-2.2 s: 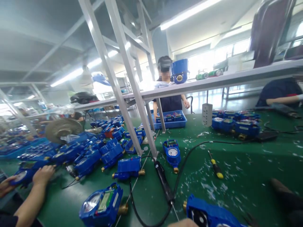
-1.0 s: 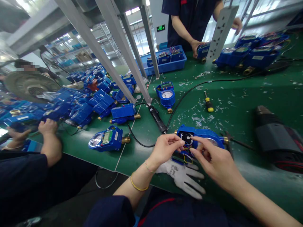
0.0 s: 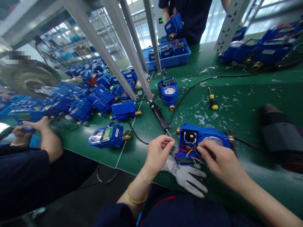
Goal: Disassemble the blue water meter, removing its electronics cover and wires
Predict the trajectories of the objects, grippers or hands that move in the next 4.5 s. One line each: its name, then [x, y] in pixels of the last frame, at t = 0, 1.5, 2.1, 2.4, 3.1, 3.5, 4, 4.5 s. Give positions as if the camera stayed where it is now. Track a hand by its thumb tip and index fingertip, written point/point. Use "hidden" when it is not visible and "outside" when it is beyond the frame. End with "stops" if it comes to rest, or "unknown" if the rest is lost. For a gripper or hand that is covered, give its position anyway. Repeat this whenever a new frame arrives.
blue electronics cover: [188, 162] [188, 162] hidden hidden [200, 167] [201, 169] [203, 168] [198, 170]
bundle of colored wires: [187, 152] [189, 151] [197, 154] [198, 156] [201, 153] [201, 153] [202, 152] [201, 150]
left hand: [172, 142]/[175, 143] [183, 139]/[183, 144] [200, 156]/[197, 158] [197, 153]/[194, 157] [203, 160]/[203, 161] [201, 156]/[201, 161] [204, 157]/[201, 162] [206, 155]/[197, 161]
right hand: [199, 148]/[200, 154] [198, 156]/[200, 165] [203, 148]/[204, 155] [205, 167]/[205, 165] [208, 157]/[209, 161] [203, 155]/[204, 160] stops

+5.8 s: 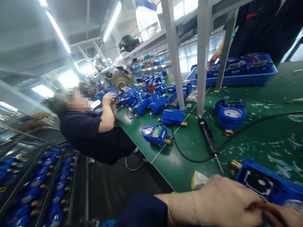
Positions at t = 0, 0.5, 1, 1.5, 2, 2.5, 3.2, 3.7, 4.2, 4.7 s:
bundle of colored wires: hidden [248, 195] [246, 188] [258, 196] [254, 196] [259, 196] [259, 196] [258, 194] [264, 199] [268, 202]
left hand: [266, 219]/[254, 211] [236, 195]/[235, 196] [221, 172]/[215, 179] [261, 199]/[261, 202] [243, 182]/[247, 195] [263, 201]/[264, 208] [265, 207]/[265, 212] [259, 197]/[256, 203] [267, 213]/[270, 212] [280, 214]/[273, 213]

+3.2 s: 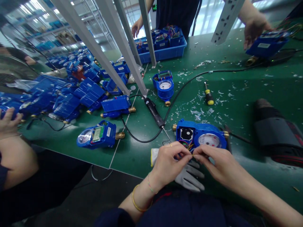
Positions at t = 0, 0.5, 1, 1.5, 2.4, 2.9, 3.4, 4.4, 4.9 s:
blue electronics cover: [186, 158] [186, 158] [186, 158] [186, 158] [186, 158] [186, 158] [185, 159] [192, 161] [203, 166]
bundle of colored wires: [189, 148] [188, 148] [191, 150] [193, 150] [189, 150] [189, 152] [183, 150] [200, 157] [206, 154]
left hand: [192, 156]/[193, 160] [188, 153]/[187, 159] [193, 161]/[194, 158] [198, 158]/[196, 158] [181, 140]/[183, 148] [167, 134]/[167, 134] [188, 143]/[184, 118] [184, 162]/[188, 159] [203, 154]/[197, 167]
right hand: [195, 156]/[193, 160] [193, 155]/[194, 163] [197, 156]/[194, 158] [200, 153]/[196, 157] [200, 152]/[201, 157] [244, 148]/[249, 150] [203, 165]/[187, 157] [227, 170]/[226, 163] [201, 192]/[226, 158]

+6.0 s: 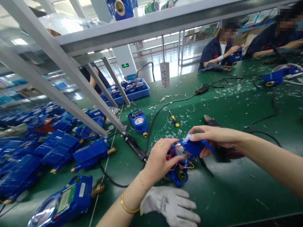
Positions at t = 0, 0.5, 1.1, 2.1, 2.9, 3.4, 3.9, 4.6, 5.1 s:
blue water meter: [178, 163] [171, 153] [171, 153] [171, 147] [175, 150] stops
blue electronics cover: [196, 146] [177, 128] [171, 128] [180, 129] [187, 131] [185, 129] [183, 126] stops
bundle of colored wires: [180, 158] [172, 148] [173, 146] [174, 138] [179, 147] [177, 149] [175, 147] stops
left hand: [183, 157]/[179, 142] [169, 131]/[168, 132] [180, 141]/[170, 146] [198, 149]/[187, 151] [170, 149]/[173, 155] [164, 140]/[162, 137] [174, 140]/[173, 135] [180, 156]/[177, 153] [171, 151]/[172, 153]
right hand: [187, 138]/[187, 136] [177, 124]/[181, 127] [171, 121]/[172, 122] [183, 121]/[183, 118] [189, 123]/[190, 119] [188, 122]/[189, 119] [187, 123]/[190, 122] stops

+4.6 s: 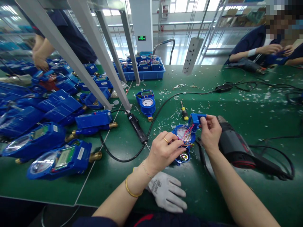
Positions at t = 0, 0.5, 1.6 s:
bundle of colored wires: [186, 138] [185, 138] [186, 132]
left hand: [186, 149]/[183, 145] [177, 142]/[178, 144] [184, 131]/[185, 131]

